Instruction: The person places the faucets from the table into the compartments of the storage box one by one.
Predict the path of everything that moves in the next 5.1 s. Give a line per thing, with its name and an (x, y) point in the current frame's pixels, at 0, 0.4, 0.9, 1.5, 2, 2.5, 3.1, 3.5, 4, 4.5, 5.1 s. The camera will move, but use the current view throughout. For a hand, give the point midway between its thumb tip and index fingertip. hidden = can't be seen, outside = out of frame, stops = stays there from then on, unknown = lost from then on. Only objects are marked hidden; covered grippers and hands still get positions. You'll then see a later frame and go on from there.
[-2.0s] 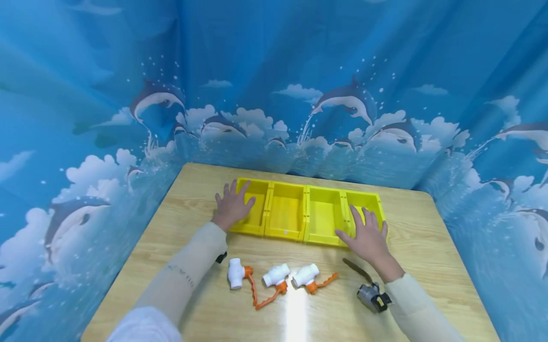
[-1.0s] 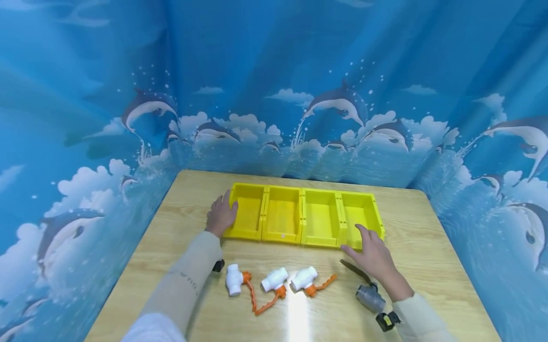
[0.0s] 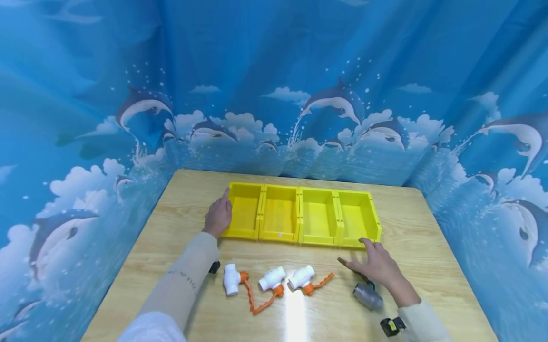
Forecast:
right hand: (353, 252) (352, 266) (351, 276) (355, 282) (357, 283) (355, 283) (355, 282) (356, 283) (356, 282) stops

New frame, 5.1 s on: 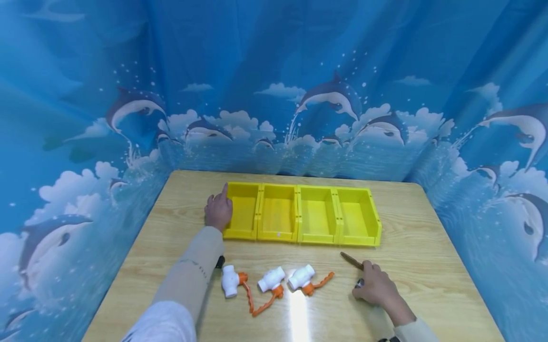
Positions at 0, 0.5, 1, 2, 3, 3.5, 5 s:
gray metal valve faucet with brown lever: (364, 284) (367, 278) (367, 271) (373, 259) (368, 253) (368, 249) (361, 235)
right hand: (360, 279) (362, 272) (363, 264) (371, 253) (366, 247) (365, 243) (358, 230)

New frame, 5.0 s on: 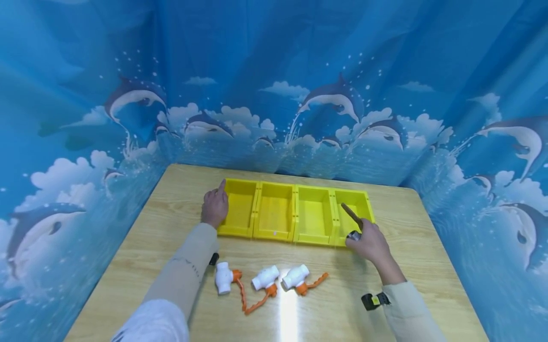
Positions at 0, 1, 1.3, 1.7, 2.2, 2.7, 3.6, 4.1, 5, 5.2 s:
gray metal valve faucet with brown lever: (358, 237) (353, 231) (353, 229) (352, 228) (351, 227) (351, 227) (353, 225) stops
right hand: (355, 232) (351, 224) (351, 223) (350, 222) (350, 222) (350, 222) (351, 220) stops

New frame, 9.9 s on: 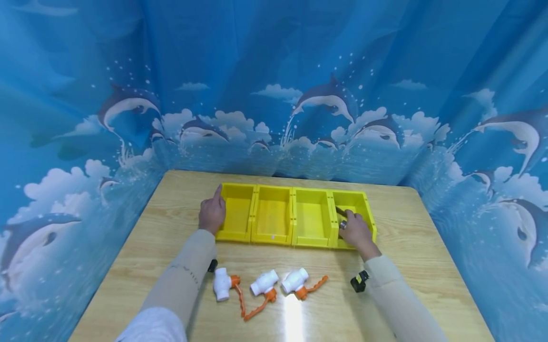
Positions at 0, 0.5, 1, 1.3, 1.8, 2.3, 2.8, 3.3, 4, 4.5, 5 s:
right hand: (344, 219) (344, 220) (336, 219) (330, 222) (321, 230) (307, 243) (302, 254) (299, 261) (293, 270) (288, 278) (286, 284)

